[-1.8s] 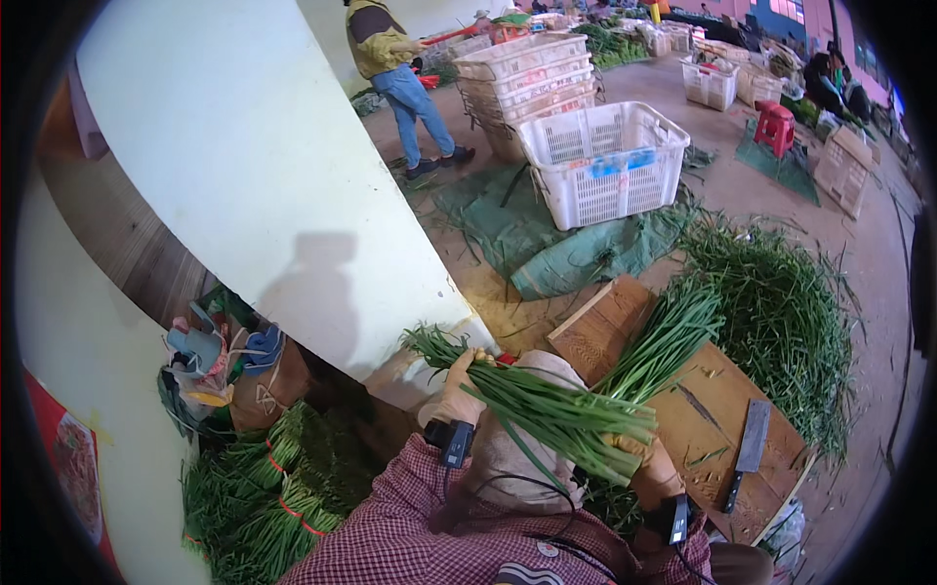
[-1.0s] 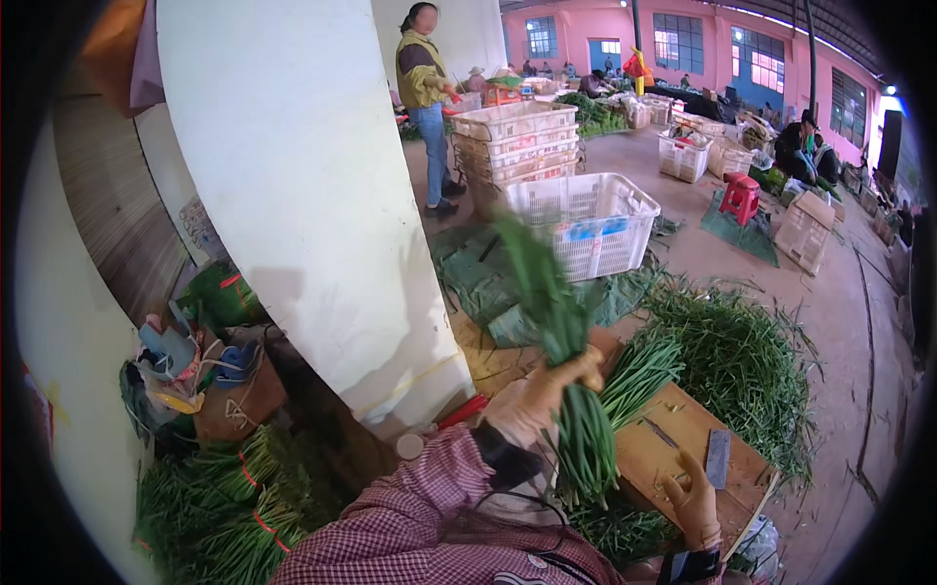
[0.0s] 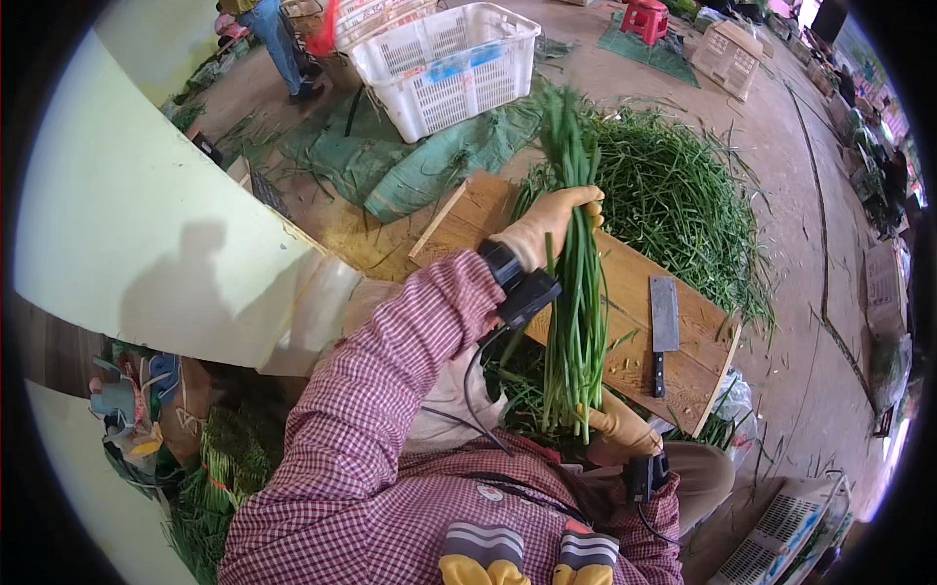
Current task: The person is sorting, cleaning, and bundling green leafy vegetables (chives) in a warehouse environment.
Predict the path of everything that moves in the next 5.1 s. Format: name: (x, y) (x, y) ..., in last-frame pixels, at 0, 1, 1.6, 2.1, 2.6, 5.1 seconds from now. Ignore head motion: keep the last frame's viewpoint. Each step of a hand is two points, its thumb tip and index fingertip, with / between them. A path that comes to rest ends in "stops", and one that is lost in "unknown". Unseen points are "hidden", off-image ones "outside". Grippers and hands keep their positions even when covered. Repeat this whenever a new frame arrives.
bunch of green chives: (575, 271) (559, 256) hidden hidden hidden hidden
bundle of red plastic ties: hidden (419, 209) (419, 275) (419, 277) (419, 277) hidden
left hand: (591, 189)/(595, 199) (447, 215)/(431, 216) (405, 296)/(399, 294) (383, 312)/(376, 305) (379, 316)/(379, 314) (658, 276)/(656, 263)
right hand: (575, 411)/(559, 388) (574, 367)/(584, 360) (600, 384)/(610, 385) (590, 414)/(598, 406) (577, 410)/(585, 400) (645, 504)/(661, 521)

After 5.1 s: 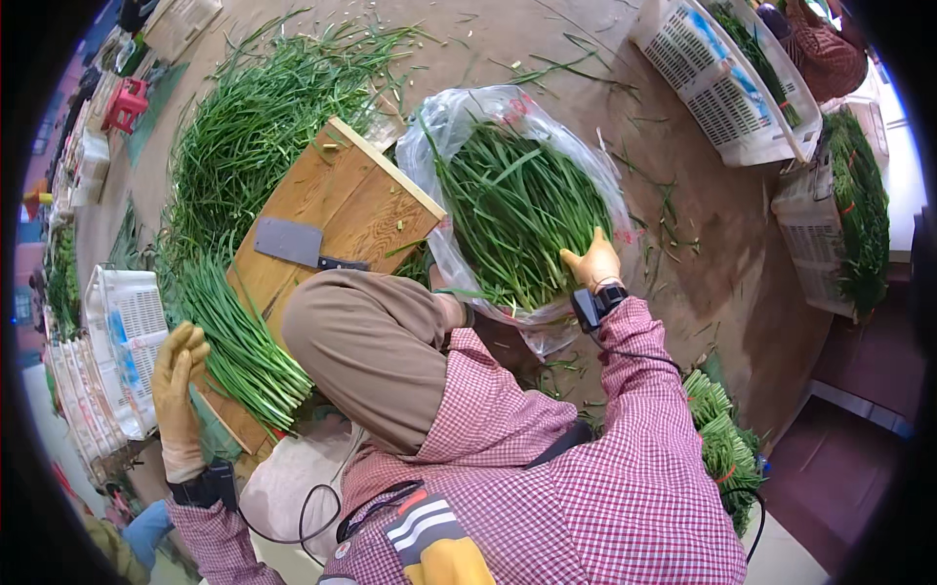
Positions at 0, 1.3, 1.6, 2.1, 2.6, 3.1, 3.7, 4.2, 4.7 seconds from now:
bunch of green chives: hidden hidden hidden (553, 198) (511, 198) (513, 219) (520, 210) (524, 213) (450, 206)
left hand: (182, 348)/(186, 323) (536, 258)/(537, 251) (535, 258)/(537, 252) (544, 242)/(533, 237) (527, 243)/(523, 255) (511, 246)/(511, 254) (520, 256)/(517, 260) (524, 261)/(520, 269) (415, 318)/(425, 295)
right hand: (563, 254)/(601, 230) (577, 262)/(609, 227) (572, 262)/(605, 230) (587, 252)/(597, 231) (500, 296)/(534, 251) (563, 270)/(561, 271) (522, 282)/(538, 263) (513, 261)/(557, 217) (530, 251)/(569, 212)

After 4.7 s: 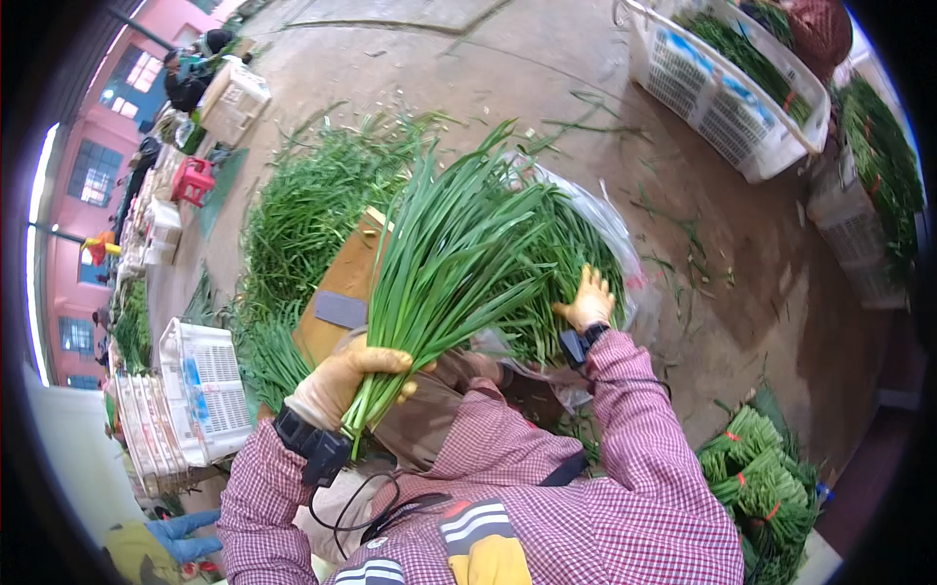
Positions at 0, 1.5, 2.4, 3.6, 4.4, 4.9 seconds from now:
bunch of green chives: (432, 278) (204, 358) (225, 399) (321, 556) (325, 561) (331, 559)
left hand: (404, 359)/(421, 345) (293, 417)/(256, 371) (243, 385)/(232, 379) outside outside outside
right hand: (557, 308)/(591, 266) (216, 416)/(213, 395) (298, 423)/(259, 355) (398, 427)/(393, 424) (347, 500)/(366, 489) (355, 479)/(351, 459)

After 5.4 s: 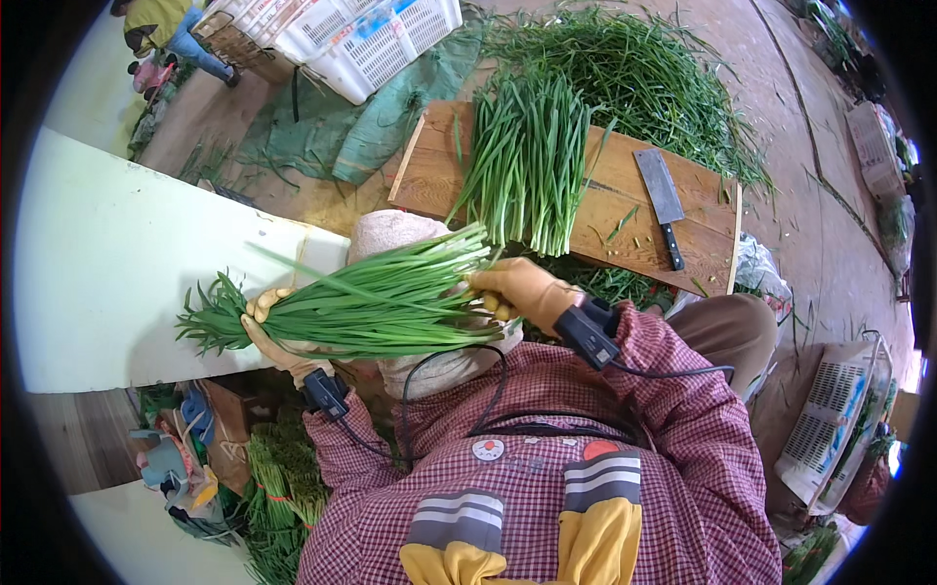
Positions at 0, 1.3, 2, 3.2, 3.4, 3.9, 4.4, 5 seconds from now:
bunch of green chives: (351, 307) (364, 302) (360, 306) (363, 322) (362, 322) (364, 319) (367, 319) (372, 319)
left hand: (248, 317)/(258, 314) (257, 311)/(270, 311) (255, 308)/(265, 310) (251, 319)/(261, 321) (253, 316)/(262, 320) (255, 311)/(264, 315) (264, 312)/(273, 316) (268, 310)/(277, 317)
right hand: (473, 275)/(475, 295) (505, 298)/(515, 314) (460, 273)/(473, 246) (501, 324)/(491, 316) (505, 326)/(504, 332) (485, 309)/(487, 311) (499, 306)/(494, 279) (537, 323)/(528, 291)

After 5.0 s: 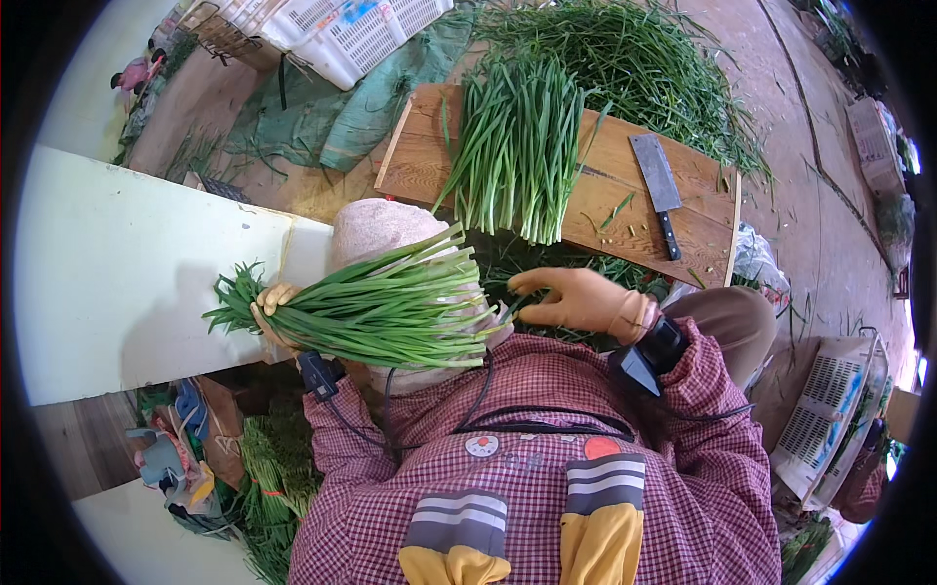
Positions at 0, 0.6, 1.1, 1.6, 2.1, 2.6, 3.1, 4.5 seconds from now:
bunch of green chives: (359, 310) (355, 310) (317, 187) (483, 132) (498, 142) (503, 146) (505, 138) (505, 138)
left hand: (253, 304)/(262, 311) (251, 300)/(261, 308) (263, 121)/(284, 118) (474, 41)/(473, 50) (476, 122)/(436, 125) (503, 143)/(462, 142) (551, 192)/(507, 130) (512, 152)/(467, 151)
right hand: (527, 315)/(518, 281) (538, 297)/(546, 287) (454, 191)/(428, 176) (517, 229)/(486, 216) (545, 209)/(505, 215) (569, 208)/(565, 220) (557, 203)/(557, 214) (560, 196)/(560, 191)

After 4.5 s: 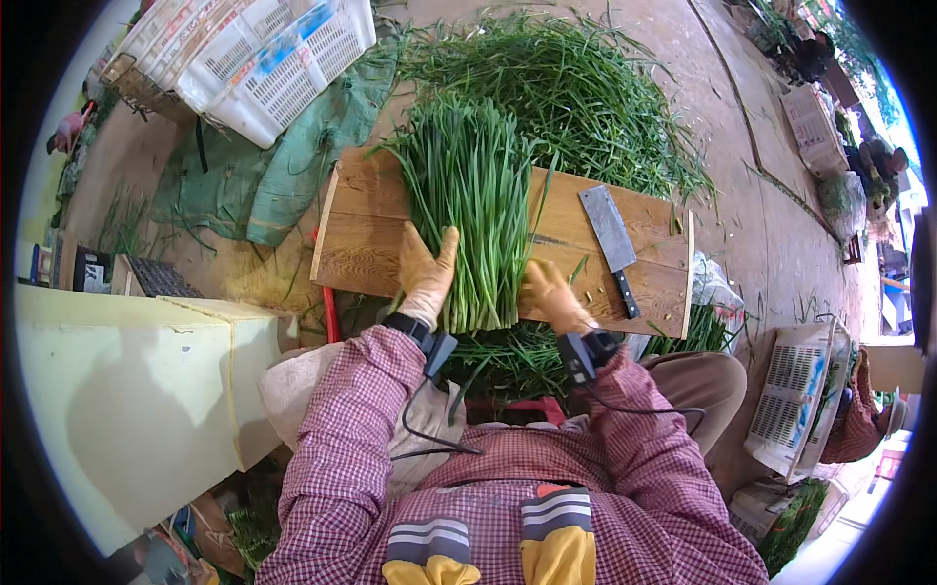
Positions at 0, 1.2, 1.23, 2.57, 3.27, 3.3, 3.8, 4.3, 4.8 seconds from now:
bunch of green chives: hidden hidden hidden hidden hidden hidden (676, 370) (705, 386) (710, 379)
left hand: (455, 231)/(403, 225) (478, 258)/(460, 203) (487, 269)/(475, 212) (728, 390)/(755, 367) (709, 385)/(727, 363) (709, 384)/(727, 362) (705, 381)/(719, 360) (703, 394)/(701, 363) (697, 404)/(689, 405)
right hand: (510, 268)/(508, 258) (684, 427)/(692, 422) (671, 430)/(682, 426) (653, 425)/(679, 422) (662, 415)/(683, 418) (662, 410)/(681, 415) (646, 411)/(676, 399) (673, 423)/(676, 412) (655, 439)/(691, 422)

